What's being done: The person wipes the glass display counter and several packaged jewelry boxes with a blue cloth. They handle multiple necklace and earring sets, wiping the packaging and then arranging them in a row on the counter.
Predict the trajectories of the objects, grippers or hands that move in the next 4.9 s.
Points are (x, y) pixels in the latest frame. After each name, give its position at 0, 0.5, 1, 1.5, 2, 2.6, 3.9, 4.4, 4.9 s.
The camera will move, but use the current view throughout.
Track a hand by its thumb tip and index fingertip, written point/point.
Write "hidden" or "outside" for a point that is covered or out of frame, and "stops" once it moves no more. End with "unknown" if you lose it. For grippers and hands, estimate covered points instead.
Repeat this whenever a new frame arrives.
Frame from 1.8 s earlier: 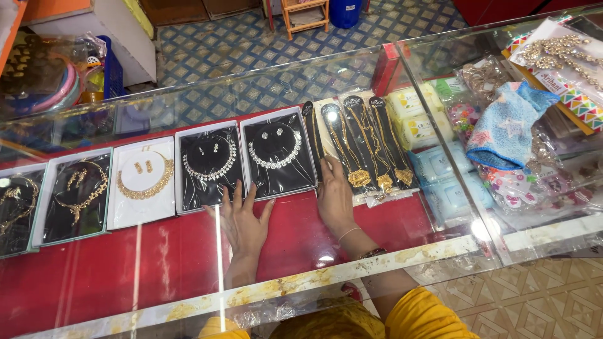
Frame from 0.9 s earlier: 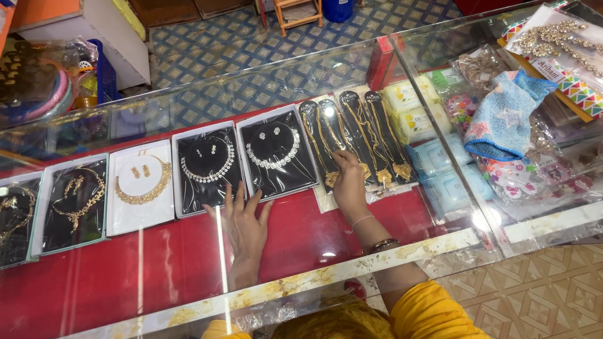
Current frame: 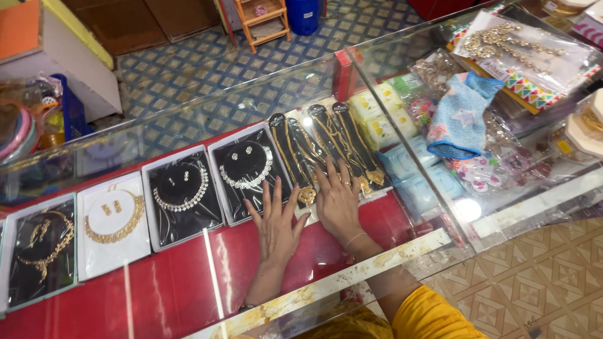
gold necklace on black card: (290, 156) (297, 154) (299, 154) (301, 154) (297, 153) (305, 153) (304, 154) (303, 154) (309, 156)
gold necklace on black card: (309, 153) (315, 151) (319, 157) (319, 159) (317, 154) (325, 155) (327, 152) stops
gold necklace on black card: (334, 146) (338, 150) (339, 152) (332, 150) (342, 143) (343, 150) (345, 144) stops
left hand: (308, 215)/(297, 186) (316, 209)/(317, 182) (342, 201)/(323, 176) (338, 196)/(327, 179) (338, 194)/(330, 173) (330, 205)/(314, 172) (335, 211)/(329, 168) (339, 201)/(334, 170) (356, 208)/(351, 172)
right hand: (321, 190)/(319, 165) (324, 190)/(325, 167) (359, 198)/(362, 174) (343, 199)/(346, 174) (347, 192)/(352, 169) (338, 203)/(340, 179) (350, 196)/(352, 170) (345, 197)/(359, 170) (370, 190)/(376, 171)

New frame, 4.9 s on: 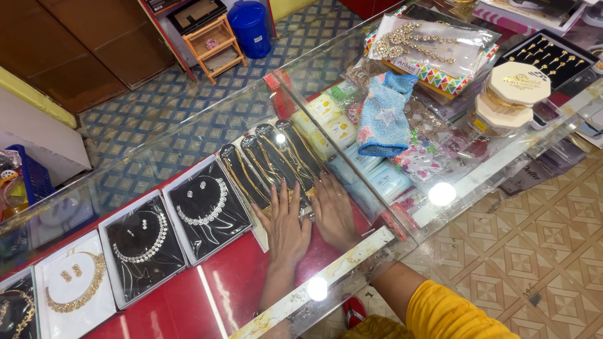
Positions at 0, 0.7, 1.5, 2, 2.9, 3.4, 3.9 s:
gold necklace on black card: (243, 180) (245, 182) (246, 177) (244, 179) (242, 181) (246, 181) (252, 190)
gold necklace on black card: (265, 169) (267, 172) (267, 167) (266, 169) (262, 174) (265, 173) (271, 181)
left hand: (305, 218)/(293, 184) (313, 212)/(294, 186) (311, 212)/(293, 185) (310, 209)/(294, 184) (291, 212)/(282, 189) (288, 232)/(273, 207) (267, 335)/(246, 309)
right hand: (314, 198)/(318, 178) (325, 204)/(313, 183) (314, 185)/(318, 168) (316, 187)/(318, 170) (310, 203)/(302, 183) (293, 232)/(282, 208) outside/(256, 316)

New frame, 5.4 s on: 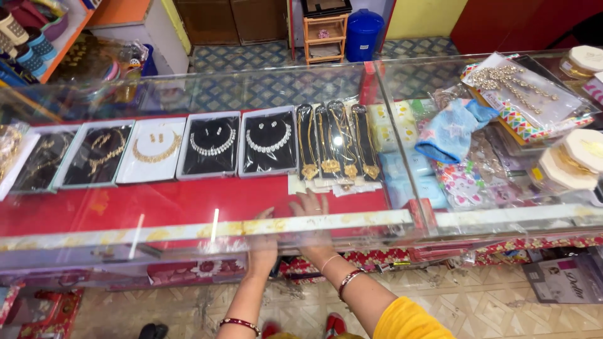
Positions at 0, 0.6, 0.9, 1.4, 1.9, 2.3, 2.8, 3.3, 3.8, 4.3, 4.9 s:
boxed silver floral necklace set: (269, 142) (269, 142) (263, 134) (258, 130) (236, 153) (255, 145) (259, 146) (265, 143) stops
gold necklace on black card: (307, 141) (296, 127) (295, 124) (299, 127) (304, 126) (307, 125) (306, 121) (309, 125) (309, 121) (310, 128) (313, 128)
gold necklace on black card: (326, 140) (314, 124) (312, 123) (318, 130) (324, 132) (325, 130) (323, 128) (325, 129) (323, 130) (327, 126) (330, 125)
left hand: (272, 227)/(272, 213) (289, 182)/(274, 165) (291, 179)/(279, 163) (277, 165)/(250, 144) (263, 177)/(253, 179) (275, 174)/(254, 161) (280, 174)/(258, 162) (283, 170)/(268, 161) (280, 172)/(269, 160) (281, 171)/(279, 163) (310, 177)/(314, 161)
right hand: (284, 228)/(292, 204) (293, 170)/(299, 156) (294, 165)/(294, 161) (285, 171)/(287, 155) (297, 160)/(292, 144) (301, 155)/(297, 139) (300, 154)/(291, 139) (292, 146)/(294, 139) (299, 149)/(301, 133) (315, 160)/(324, 141) (323, 155)/(336, 136)

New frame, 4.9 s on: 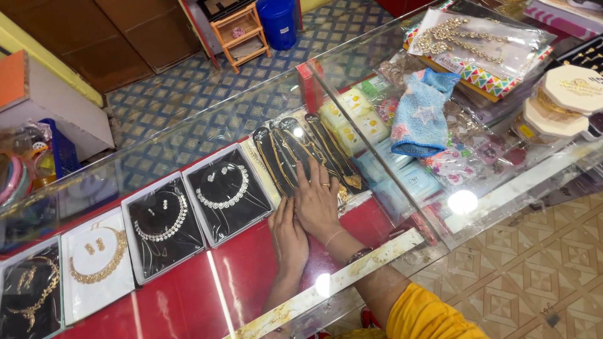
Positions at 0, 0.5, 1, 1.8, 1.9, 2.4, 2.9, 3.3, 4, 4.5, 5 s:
gold necklace on black card: (274, 164) (271, 164) (271, 167) (276, 175) (277, 177) (270, 178) (270, 179) (272, 178) (278, 173) (277, 173) (267, 172)
gold necklace on black card: (293, 154) (291, 154) (291, 156) (300, 160) (299, 162) (288, 167) (288, 170) (288, 168) (294, 162) (292, 163) (283, 162)
left hand: (293, 219)/(291, 199) (312, 217)/(301, 184) (306, 216)/(295, 188) (305, 236)/(285, 216) (308, 235)/(290, 216) (305, 232)/(292, 211) (306, 223)/(291, 202) (317, 217)/(307, 191) (326, 210)/(317, 185) (330, 207)/(321, 184) (311, 202)/(297, 185)
right hand: (298, 190)/(304, 164) (300, 183)/(321, 160) (301, 187)/(317, 160) (312, 232)/(309, 199) (312, 225)/(311, 195) (312, 225)/(303, 205) (313, 214)/(313, 187) (322, 204)/(324, 178) (326, 198)/(338, 173) (334, 192)/(333, 179) (321, 196)/(319, 176)

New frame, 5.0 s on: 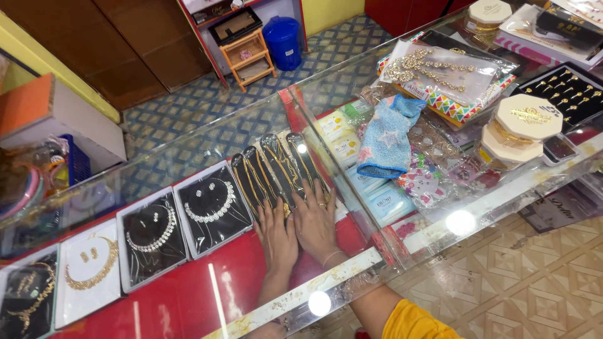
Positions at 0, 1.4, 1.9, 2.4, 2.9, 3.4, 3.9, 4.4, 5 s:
gold necklace on black card: (249, 187) (250, 199) (250, 199) (252, 192) (254, 220) (286, 216) (303, 173) stops
gold necklace on black card: (264, 179) (277, 177) (298, 172) (303, 168) (301, 170) (309, 173) hidden hidden hidden
gold necklace on black card: (284, 169) (298, 168) hidden hidden hidden hidden hidden hidden hidden
left hand: (289, 217)/(278, 200) (301, 223)/(305, 201) (301, 225)/(302, 208) (289, 227)/(274, 211) (258, 237)/(242, 213) (281, 229)/(254, 206) (302, 226)/(296, 192) (304, 209)/(307, 192) (303, 220)/(279, 200)
right hand: (296, 212)/(295, 193) (300, 204)/(300, 190) (321, 197)/(321, 187) (317, 210)/(321, 194) (314, 211)/(317, 193) (289, 215)/(296, 192) (325, 204)/(324, 191) (313, 219)/(313, 198) (313, 220)/(314, 193)

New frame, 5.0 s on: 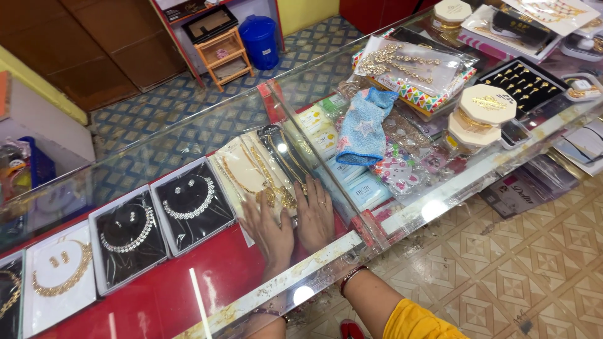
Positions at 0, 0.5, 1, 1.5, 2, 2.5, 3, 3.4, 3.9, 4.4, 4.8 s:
left hand: (286, 209)/(262, 191) (273, 219)/(253, 218) (271, 220)/(253, 216) (270, 237)/(267, 218) (274, 303)/(268, 285) (264, 313)/(257, 301) (247, 245)/(237, 231) (256, 227)/(243, 216) (263, 221)/(244, 218) (255, 222)/(240, 216) (255, 217)/(244, 206)
right hand: (296, 207)/(297, 181) (306, 208)/(296, 188) (308, 212)/(298, 190) (274, 248)/(270, 223) (285, 310)/(276, 287) (282, 314)/(276, 295) (283, 234)/(271, 212) (274, 210)/(265, 196) (266, 206)/(247, 190) (271, 220)/(255, 202) (286, 211)/(278, 184)

